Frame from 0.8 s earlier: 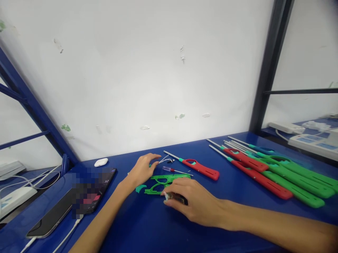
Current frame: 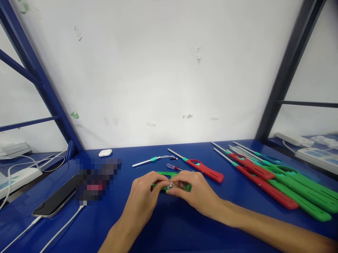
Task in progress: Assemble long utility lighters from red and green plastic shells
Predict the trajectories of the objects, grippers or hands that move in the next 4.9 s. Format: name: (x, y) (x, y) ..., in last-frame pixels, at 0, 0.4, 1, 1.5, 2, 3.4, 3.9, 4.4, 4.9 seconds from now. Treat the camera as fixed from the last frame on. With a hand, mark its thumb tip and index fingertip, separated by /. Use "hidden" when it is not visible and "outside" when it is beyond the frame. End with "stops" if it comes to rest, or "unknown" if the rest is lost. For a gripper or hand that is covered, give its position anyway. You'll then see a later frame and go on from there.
clear lighter fuel tank: (177, 186) (176, 187) (152, 203) (144, 197) (144, 197) (144, 197) (141, 191) (135, 189) (135, 190)
green lighter shell half: (177, 185) (177, 185) (177, 185) (163, 188) (175, 172) (174, 173) (165, 180) (148, 175) (154, 177)
green lighter shell half: (170, 174) (170, 174) (170, 174) (170, 174) (173, 166) (173, 165) (162, 171) (144, 169) (146, 170)
teal plastic trigger: (142, 183) (142, 183) (142, 183) (132, 189) (136, 187) (134, 189) (130, 186) (123, 186) (120, 188)
left hand: (165, 180)/(170, 185) (149, 175)/(149, 179) (134, 178)/(134, 185) (129, 191)/(132, 193) (137, 185)/(139, 188) (139, 197)/(144, 186) (130, 190)/(136, 191) (127, 188)/(130, 189) (130, 191)/(129, 191)
right hand: (166, 191)/(170, 192) (168, 188)/(168, 190) (159, 210)/(145, 201) (168, 194)/(161, 194) (177, 166)/(173, 165) (173, 182)/(170, 165) (166, 184)/(163, 170) (150, 169)/(146, 166) (158, 161)/(158, 155)

